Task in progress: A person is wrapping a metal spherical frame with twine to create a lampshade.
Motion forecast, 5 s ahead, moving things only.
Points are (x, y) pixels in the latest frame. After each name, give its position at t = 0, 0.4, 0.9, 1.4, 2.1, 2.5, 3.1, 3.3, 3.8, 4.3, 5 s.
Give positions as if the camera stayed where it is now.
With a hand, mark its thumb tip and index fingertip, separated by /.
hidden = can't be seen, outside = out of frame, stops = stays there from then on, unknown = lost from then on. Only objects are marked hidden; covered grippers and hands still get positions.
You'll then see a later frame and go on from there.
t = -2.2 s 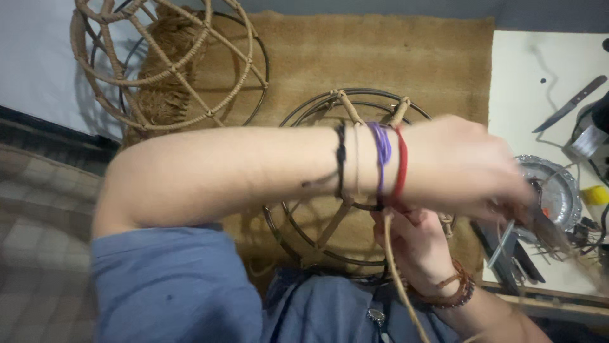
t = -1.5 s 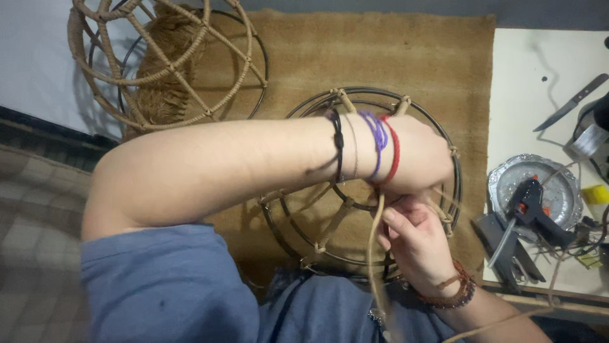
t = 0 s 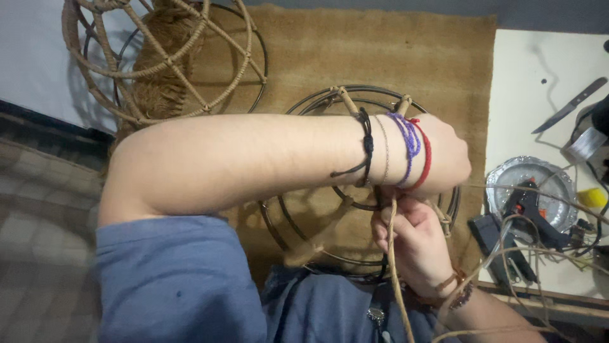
long strand of tan twine: (392, 229) (391, 229) (394, 238) (409, 229) (348, 218) (330, 232) (302, 231) (295, 234) (297, 247) (285, 234) (283, 239)
partly wrapped black metal frame: (360, 189) (359, 186) (361, 186) (360, 179) (359, 170) (358, 169) (363, 168) stops
left hand: (414, 189)/(435, 181) (439, 157)/(433, 161) (525, 232)/(602, 217) (383, 189)/(393, 203) (323, 189)/(330, 190) (328, 216)/(359, 212) (375, 180)/(390, 181) (376, 182)/(390, 182) (368, 178)/(372, 170) (344, 184)/(375, 175) (362, 193)/(355, 185)
right hand: (383, 213)/(388, 219) (385, 214)/(397, 216) (387, 209)/(385, 215) (379, 210)/(381, 211) (387, 216)/(381, 187) (386, 216)/(380, 191) (387, 214)/(377, 203) (388, 214)/(376, 189) (387, 217)/(380, 194) (387, 219)/(376, 198) (384, 217)/(368, 197)

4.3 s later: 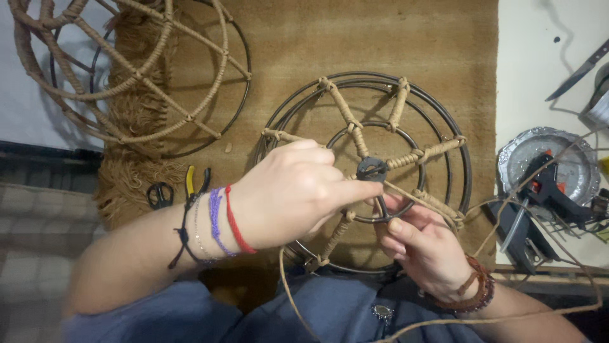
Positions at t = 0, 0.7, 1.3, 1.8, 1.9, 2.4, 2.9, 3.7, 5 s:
long strand of tan twine: (284, 267) (282, 272) (282, 259) (290, 247) (292, 247) (409, 214) (398, 228) (411, 234) (413, 231)
partly wrapped black metal frame: (364, 173) (365, 177) (365, 177) (365, 180) (363, 180) (358, 176) (362, 177) (373, 182) (375, 176)
left hand: (343, 201)/(376, 189) (363, 211)/(354, 201) (402, 189)/(382, 186) (397, 198)/(385, 196) (399, 199)/(386, 195) (394, 187)/(374, 188) (391, 179)/(377, 186) (397, 180)/(379, 191) (419, 176)/(397, 180)
right hand: (395, 227)/(380, 202) (391, 227)/(371, 204) (392, 222)/(393, 231) (381, 205)/(371, 195) (372, 200)/(362, 189) (364, 200)/(361, 179) (386, 225)/(381, 195) (442, 183)/(421, 175) (426, 184)/(398, 183)

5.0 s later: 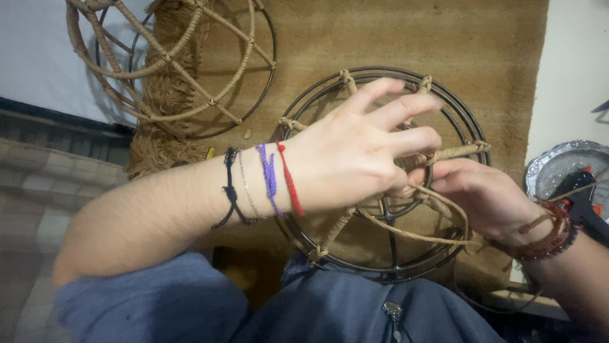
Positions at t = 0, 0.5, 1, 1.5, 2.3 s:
long strand of tan twine: (414, 234) (402, 234) (405, 204) (403, 186) (406, 187)
partly wrapped black metal frame: (383, 173) (375, 171) (363, 177) (361, 178) (366, 175)
left hand: (422, 177)/(401, 179) (383, 191)/(382, 199) (386, 180)/(384, 186) (385, 181)/(406, 183) (377, 207)/(396, 190)
right hand: (437, 188)/(408, 184) (457, 190)/(463, 181) (421, 214)/(433, 209) (392, 183)/(428, 197) (407, 190)/(448, 193)

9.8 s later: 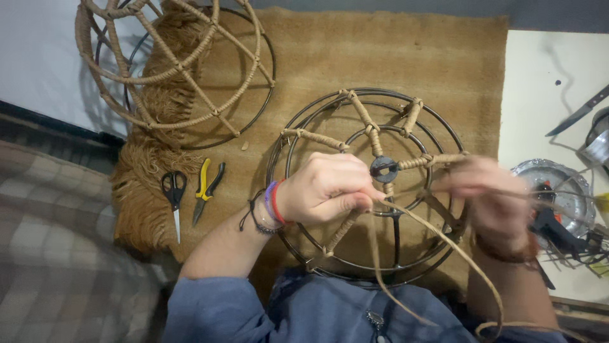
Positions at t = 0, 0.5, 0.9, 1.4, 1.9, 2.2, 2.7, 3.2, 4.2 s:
long strand of tan twine: (409, 213) (410, 202) (371, 246) (383, 246) (378, 243) (375, 251) (372, 242) (354, 246) (430, 189)
left hand: (367, 202)/(377, 200) (364, 207)/(369, 205) (358, 220)/(370, 211) (360, 206)/(380, 213) (368, 200)/(375, 210) (372, 202)/(372, 214) (380, 188)/(399, 187) (413, 178)/(395, 189) (416, 198)/(405, 202)
right hand: (482, 188)/(462, 186) outside/(585, 220) (514, 223)/(513, 211) (438, 193)/(419, 178) (394, 204)/(385, 203) (394, 209)/(380, 207) (394, 201)/(380, 198) (425, 195)/(413, 210) (440, 196)/(431, 180)

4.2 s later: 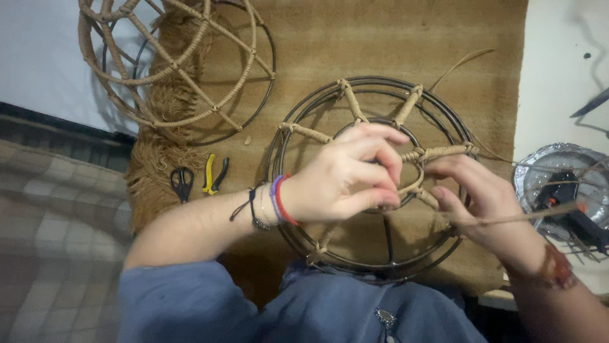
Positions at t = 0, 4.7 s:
left hand: (397, 198)/(389, 201) (357, 197)/(363, 204)
right hand: (436, 191)/(426, 174) (496, 225)/(452, 182)

